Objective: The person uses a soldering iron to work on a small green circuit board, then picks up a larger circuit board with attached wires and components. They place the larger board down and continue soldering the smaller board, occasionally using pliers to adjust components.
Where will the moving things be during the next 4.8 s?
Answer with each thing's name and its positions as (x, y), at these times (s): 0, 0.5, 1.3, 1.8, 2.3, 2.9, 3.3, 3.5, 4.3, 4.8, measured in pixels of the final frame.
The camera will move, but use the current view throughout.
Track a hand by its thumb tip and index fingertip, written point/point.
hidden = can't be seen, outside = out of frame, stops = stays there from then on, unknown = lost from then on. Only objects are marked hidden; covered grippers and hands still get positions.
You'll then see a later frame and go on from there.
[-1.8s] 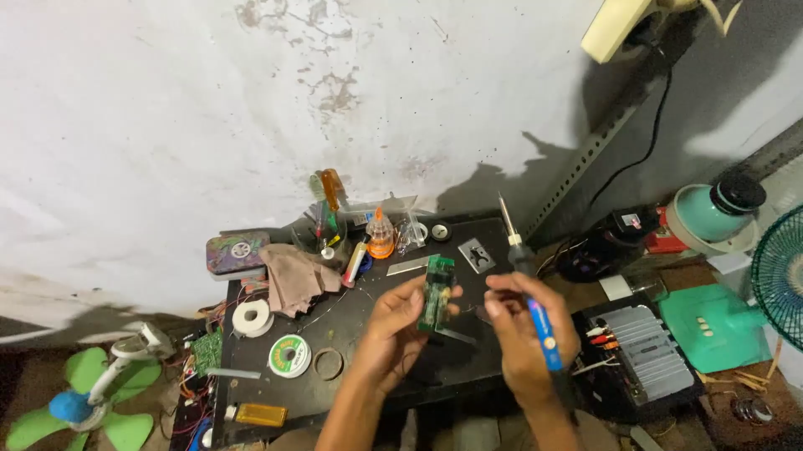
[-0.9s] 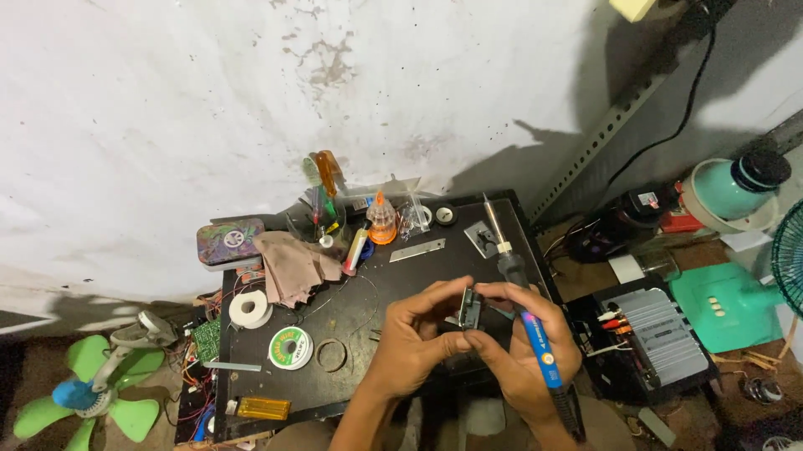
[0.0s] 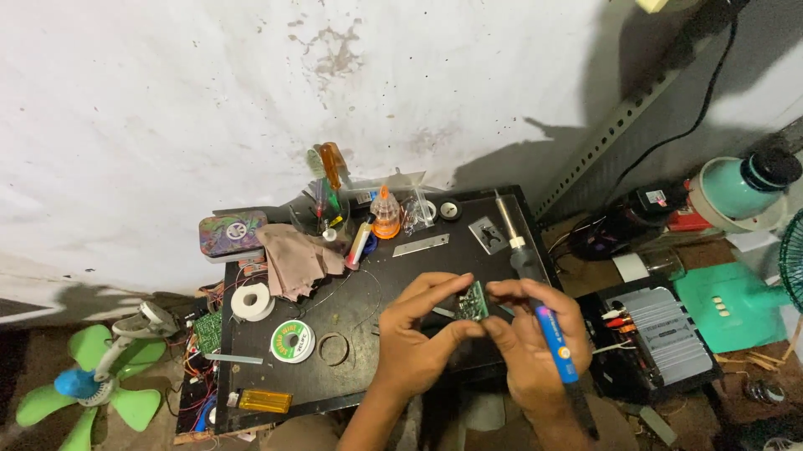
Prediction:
small green circuit board: (473, 302) (469, 304) (473, 311) (479, 312) (494, 307) (466, 320) (462, 326) (465, 326) (421, 261) (418, 262)
blue-handled soldering iron: (533, 283) (548, 279) (550, 279) (551, 278) (557, 269) (525, 283) (502, 287) (498, 289) (542, 298) (529, 310)
left hand: (481, 324)/(470, 277) (488, 315)/(455, 277) (456, 318)/(440, 300) (450, 318)/(458, 309) (495, 357)/(480, 304) (456, 304)/(455, 321) (460, 316)/(460, 326) (459, 315)/(459, 323) (412, 275)/(418, 258) (413, 281)/(418, 265)
right hand: (490, 323)/(527, 286) (501, 310)/(539, 278) (501, 320)/(542, 284) (500, 322)/(543, 281) (513, 313)/(551, 268) (472, 336)/(503, 285) (462, 343)/(481, 299) (461, 341)/(476, 301) (550, 321)/(546, 276) (534, 319)/(523, 292)

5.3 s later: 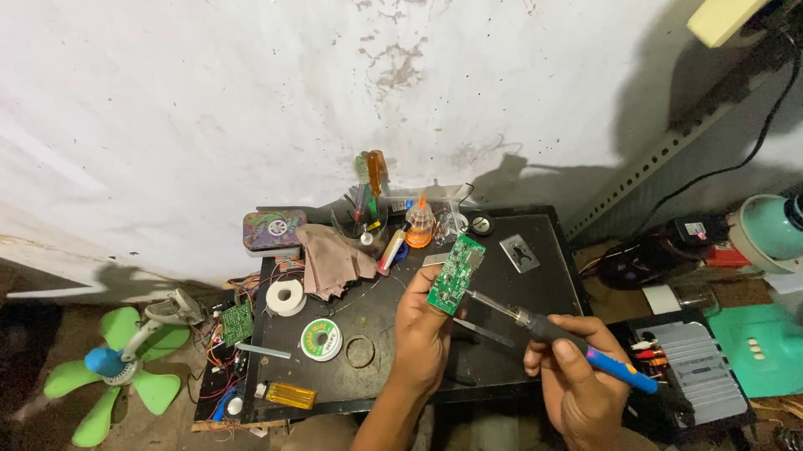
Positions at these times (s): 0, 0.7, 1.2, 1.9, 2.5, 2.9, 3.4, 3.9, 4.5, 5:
blue-handled soldering iron: (558, 336) (554, 339) (554, 337) (553, 339) (552, 337) (551, 338) (561, 341) (534, 359) (530, 357) (524, 359)
right hand: (560, 343)/(550, 322) (552, 343)/(545, 324) (554, 344)/(546, 324) (552, 342)/(544, 325) (551, 338)/(541, 323) (550, 341)/(541, 324) (564, 348)/(555, 329) (521, 363)/(530, 345) (516, 365)/(528, 345) (511, 362)/(523, 347)

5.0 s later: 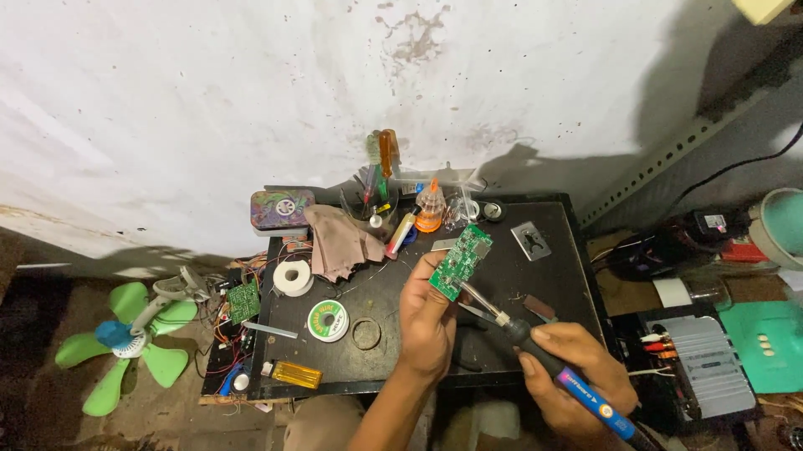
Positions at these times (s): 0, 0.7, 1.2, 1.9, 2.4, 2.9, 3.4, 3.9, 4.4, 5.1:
small green circuit board: (460, 262) (459, 262) (466, 263) (465, 266) (469, 262) (469, 265) (473, 268) (475, 260) (487, 261) (486, 267)
blue-handled soldering iron: (536, 348) (535, 347) (564, 348) (561, 347) (574, 342) (575, 343) (571, 342) (612, 318) (613, 321) (603, 313)
large circuit board with knobs and wires: hidden hidden hidden hidden hidden hidden (99, 411) (99, 411) (99, 411) (317, 326)
left hand: (449, 280)/(459, 263) (449, 276)/(459, 263) (454, 279)/(460, 262) (455, 281)/(464, 269) (457, 277)/(461, 261) (460, 283)/(464, 266) (465, 284)/(469, 275) (479, 277)/(477, 268) (499, 290)/(494, 268) (279, 364)/(308, 281)
right hand: (521, 351)/(535, 336) (521, 353)/(531, 337) (551, 355)/(567, 338) (548, 351)/(558, 332) (563, 348)/(573, 329) (571, 348)/(572, 329) (564, 343)/(565, 321) (615, 326)/(612, 307) (608, 323)/(609, 308) (599, 314)/(601, 296)

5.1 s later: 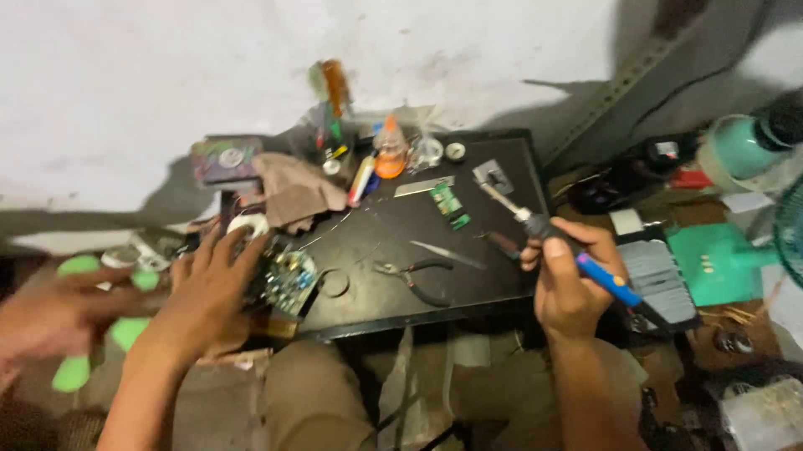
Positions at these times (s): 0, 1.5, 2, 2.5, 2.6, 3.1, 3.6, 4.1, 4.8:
blue-handled soldering iron: (560, 241) (550, 235) (549, 237) (553, 238) (551, 238) (553, 238) (566, 232) (626, 225) (616, 224)
large circuit board with knobs and wires: (274, 276) (51, 345) outside outside (225, 402) hidden hidden (203, 194) (167, 213)
left hand: (242, 319)/(265, 233) (98, 345)/(67, 272) (167, 434)/(175, 268) (243, 366)/(320, 267) (238, 339)/(321, 252) (355, 290)/(349, 186) (420, 220)/(365, 161) (327, 176)/(264, 161) (322, 182)/(248, 163)
right hand: (555, 241)/(558, 225) (547, 238)/(549, 217) (545, 234)/(545, 220) (548, 237)/(549, 222) (549, 239)/(550, 221) (549, 239)/(552, 221) (562, 236)/(566, 217) (617, 229)/(640, 216) (606, 228)/(631, 213)

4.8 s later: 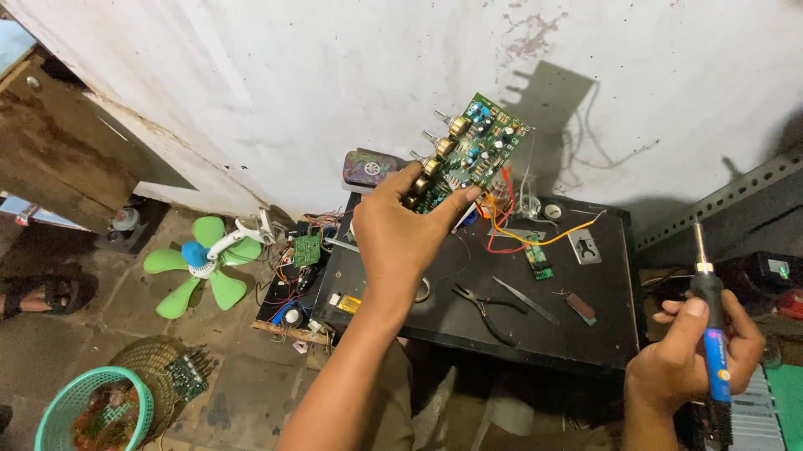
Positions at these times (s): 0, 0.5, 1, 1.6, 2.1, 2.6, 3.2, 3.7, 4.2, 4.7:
blue-handled soldering iron: (710, 304) (696, 303) (633, 282) (608, 265) (602, 267) (601, 268) (601, 268) hidden hidden hidden
large circuit board with knobs and wires: (464, 160) (462, 167) (456, 158) (462, 162) (489, 173) (492, 176) (509, 189) (512, 204) (524, 218) (530, 236)
left hand: (475, 191)/(417, 168) (463, 199)/(415, 165) (463, 197)/(414, 160) (466, 200)/(422, 162) (482, 209)/(445, 161) (489, 208)/(453, 156) (502, 219)/(475, 161) (500, 232)/(482, 178) (509, 246)/(499, 193) (507, 263)/(506, 206)
right hand: (699, 305)/(728, 298) (687, 300)/(714, 294) (636, 275)/(631, 264) (624, 270)/(605, 265) (617, 273)/(599, 268) (616, 275)/(596, 269) (619, 280)/(594, 268) (599, 252)/(589, 242) (586, 235)/(594, 197) (565, 280)/(603, 205)

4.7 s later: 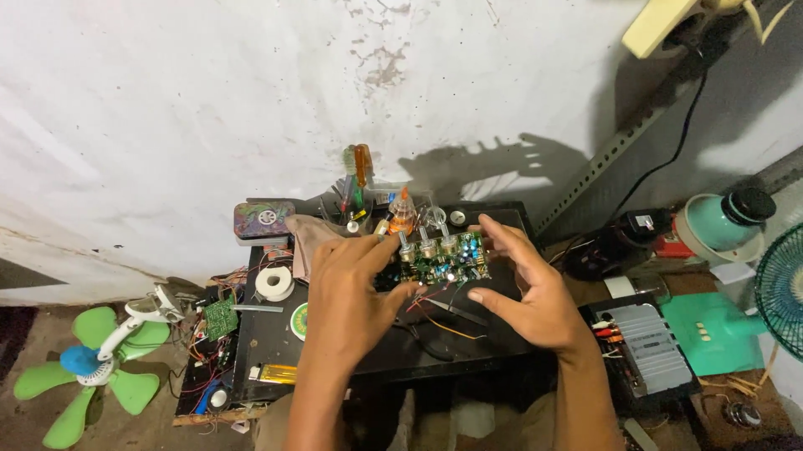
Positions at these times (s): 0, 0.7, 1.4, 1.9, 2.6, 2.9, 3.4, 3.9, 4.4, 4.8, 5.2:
large circuit board with knobs and wires: (430, 261) (440, 274) (440, 283) (438, 278) (438, 280) (440, 284) (444, 285) (449, 286) (460, 262) (454, 253) (448, 246)
left hand: (416, 292)/(400, 238) (427, 305)/(414, 252) (428, 312)/(411, 259) (421, 306)/(415, 248) (422, 307)/(415, 249) (422, 306)/(418, 254) (445, 319)/(421, 238) (376, 271)/(349, 193) (388, 259)/(391, 236) (415, 265)/(393, 215) (486, 306)/(377, 197)
right hand: (473, 294)/(485, 216) (477, 305)/(479, 236) (472, 318)/(477, 247) (470, 311)/(477, 241) (473, 310)/(486, 243) (479, 309)/(488, 258) (491, 309)/(496, 261) (491, 317)/(512, 267) (493, 304)/(527, 239) (478, 293)/(519, 237) (484, 301)/(515, 247)

